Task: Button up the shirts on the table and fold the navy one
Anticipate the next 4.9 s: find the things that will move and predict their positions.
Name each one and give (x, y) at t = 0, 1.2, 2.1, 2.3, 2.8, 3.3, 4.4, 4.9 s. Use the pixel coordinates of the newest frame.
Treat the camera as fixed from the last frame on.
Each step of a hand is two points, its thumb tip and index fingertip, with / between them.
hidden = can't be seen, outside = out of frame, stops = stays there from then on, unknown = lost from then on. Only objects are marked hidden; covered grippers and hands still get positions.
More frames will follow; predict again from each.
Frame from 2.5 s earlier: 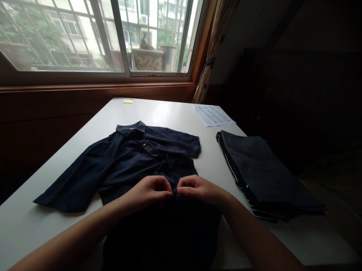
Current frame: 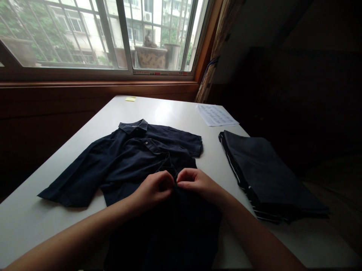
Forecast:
left hand: (171, 191)/(174, 188) (173, 186)/(172, 179) (172, 187)/(164, 181) (172, 188)/(164, 182) (171, 184)/(161, 179) (172, 183)/(161, 180) stops
right hand: (179, 185)/(178, 183) (179, 186)/(177, 184) (178, 184)/(176, 181) (178, 184)/(175, 182) (176, 182)/(174, 181) (177, 180)/(175, 179) (179, 176)/(172, 182) (174, 183)/(172, 181)

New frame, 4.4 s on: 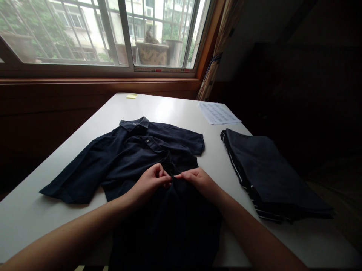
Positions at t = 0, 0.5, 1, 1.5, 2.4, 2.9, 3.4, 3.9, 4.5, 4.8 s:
left hand: (173, 178)/(161, 177) (174, 179)/(161, 179) (174, 177)/(164, 179) (174, 181)/(165, 178) (174, 181)/(169, 179) (175, 181)/(161, 181) (175, 181)/(160, 179) (176, 179)/(170, 176) (171, 172)/(165, 169) (168, 167)/(162, 166)
right hand: (181, 174)/(173, 180) (175, 181)/(174, 179) (177, 182)/(175, 180) (177, 184)/(175, 181) (176, 182)/(178, 182) (178, 183)/(179, 182) (179, 180)/(180, 181) (178, 181)/(178, 181) (183, 192)/(182, 187) (190, 186)/(188, 182)

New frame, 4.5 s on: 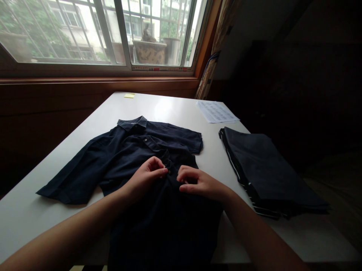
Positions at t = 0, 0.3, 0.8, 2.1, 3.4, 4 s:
left hand: (168, 171)/(163, 168) (165, 166)/(160, 165) (178, 241)/(194, 216) (150, 213)/(159, 212) (158, 181)/(169, 179) (165, 184)/(174, 176)
right hand: (180, 190)/(180, 186) (187, 184)/(186, 180) (193, 163)/(191, 163) unknown

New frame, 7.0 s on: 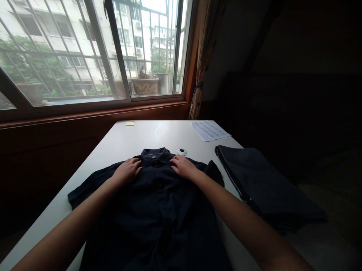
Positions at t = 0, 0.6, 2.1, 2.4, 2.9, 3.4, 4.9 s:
navy short-sleeved button-up shirt: (158, 217) (160, 208) (163, 190) (164, 192) (161, 183) (160, 176) (165, 184)
left hand: (142, 167)/(142, 162) (140, 159)/(141, 153) (129, 198)/(134, 183) (127, 179)/(126, 168) (127, 159)/(124, 153) (128, 159)/(125, 152) (129, 256)/(136, 234)
right hand: (172, 166)/(170, 162) (175, 159)/(175, 153) (201, 197)/(196, 186) (202, 188)/(200, 179) (191, 159)/(191, 154) (191, 157)/(190, 151) (215, 202)/(213, 200)

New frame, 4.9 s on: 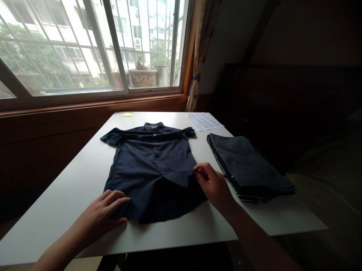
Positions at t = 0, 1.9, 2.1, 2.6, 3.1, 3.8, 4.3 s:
navy short-sleeved button-up shirt: (156, 161) (157, 171) stops
left hand: (124, 217)/(130, 201) (114, 242)/(134, 228) (112, 240)/(144, 228) (128, 228)/(142, 226) (134, 226)/(153, 219) (157, 236)/(166, 231) (167, 246)/(165, 252)
right hand: (196, 173)/(195, 171) (217, 210)/(206, 202) (210, 216)/(197, 213) (201, 206)/(196, 207) (205, 204)/(194, 202) (206, 207)/(196, 203) (193, 217)/(190, 219)

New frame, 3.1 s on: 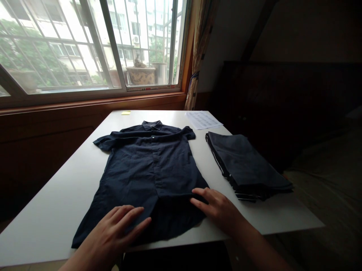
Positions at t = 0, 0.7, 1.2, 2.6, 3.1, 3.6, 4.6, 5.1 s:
navy short-sleeved button-up shirt: (154, 169) (154, 170) (154, 170) (154, 172) (155, 181) (155, 181) (156, 182) (155, 187)
left hand: (130, 226)/(148, 219) (152, 236)/(162, 231) (163, 246)/(161, 252) unknown
right hand: (202, 203)/(191, 201) (203, 206)/(193, 203) (190, 217)/(186, 218) (217, 204)/(211, 194) (234, 243)/(230, 240) (200, 179)/(195, 173) (199, 182)/(199, 168) (213, 214)/(205, 185)

